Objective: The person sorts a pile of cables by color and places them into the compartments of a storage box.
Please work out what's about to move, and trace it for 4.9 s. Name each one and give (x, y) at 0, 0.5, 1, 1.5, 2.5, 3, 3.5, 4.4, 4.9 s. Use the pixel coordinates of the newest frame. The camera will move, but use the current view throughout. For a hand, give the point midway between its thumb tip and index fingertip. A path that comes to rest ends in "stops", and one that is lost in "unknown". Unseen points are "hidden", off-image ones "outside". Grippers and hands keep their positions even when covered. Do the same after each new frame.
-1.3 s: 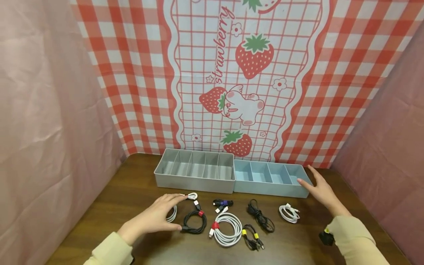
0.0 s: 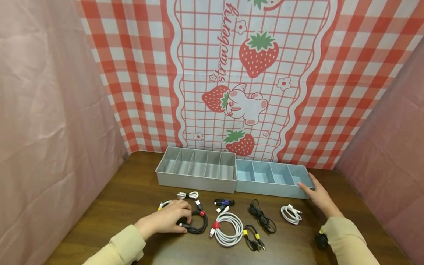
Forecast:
black cable with red tie: (196, 222) (196, 218) (195, 215) (194, 212) (191, 202) (191, 197) (192, 186) (188, 166) (186, 159)
left hand: (192, 227) (194, 222) (195, 216) (196, 212) (196, 200) (195, 193) (195, 183) (191, 163) (190, 157)

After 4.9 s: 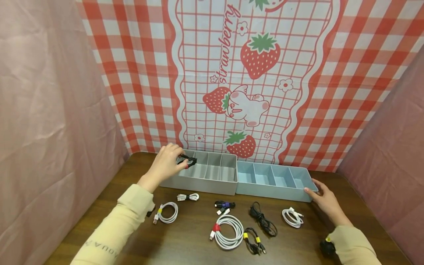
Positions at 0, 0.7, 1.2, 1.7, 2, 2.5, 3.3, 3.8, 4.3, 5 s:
left hand: (190, 158) (189, 155) (187, 158) (183, 163) (184, 163) (185, 162) (188, 164) (194, 167) (199, 171) (210, 181)

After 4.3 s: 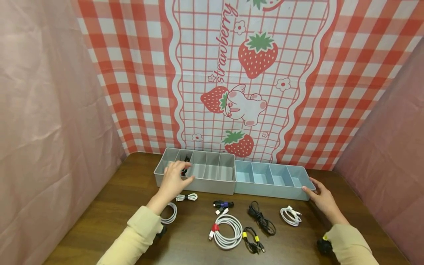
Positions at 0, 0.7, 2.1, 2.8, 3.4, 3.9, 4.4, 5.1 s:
left hand: (198, 171) (208, 181) (220, 197) (219, 204) (217, 204) (216, 204) (210, 205) (218, 210)

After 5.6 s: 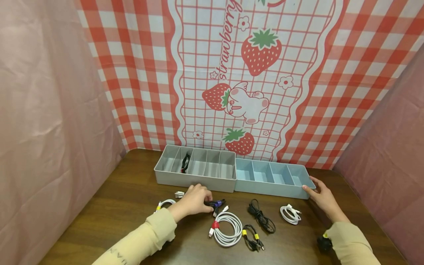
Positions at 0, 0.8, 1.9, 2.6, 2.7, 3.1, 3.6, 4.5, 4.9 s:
black cable with blue tie: (216, 205) (210, 202) (206, 189) (203, 176) (202, 174) (199, 164) (197, 159) (196, 161) (195, 164)
left hand: (216, 205) (212, 201) (207, 188) (205, 175) (204, 173) (202, 164) (200, 159) (201, 160) (199, 162)

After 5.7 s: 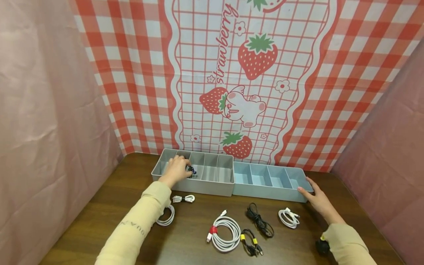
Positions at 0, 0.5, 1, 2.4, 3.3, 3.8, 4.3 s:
left hand: (196, 169) (196, 170) (196, 169) (211, 175) (232, 193) (248, 215) (254, 230)

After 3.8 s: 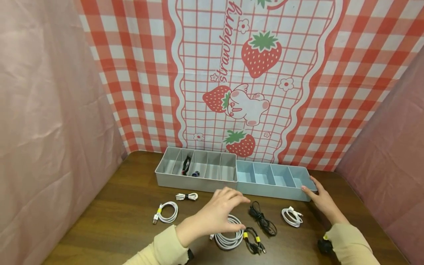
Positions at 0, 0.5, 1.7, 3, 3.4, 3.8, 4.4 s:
black cable with yellow ties: (253, 241) (253, 241) (253, 241) (251, 240) (249, 235) (247, 230) (246, 223)
left hand: (251, 214) (257, 228) (256, 237) (254, 236) (252, 233) (250, 229) (249, 221)

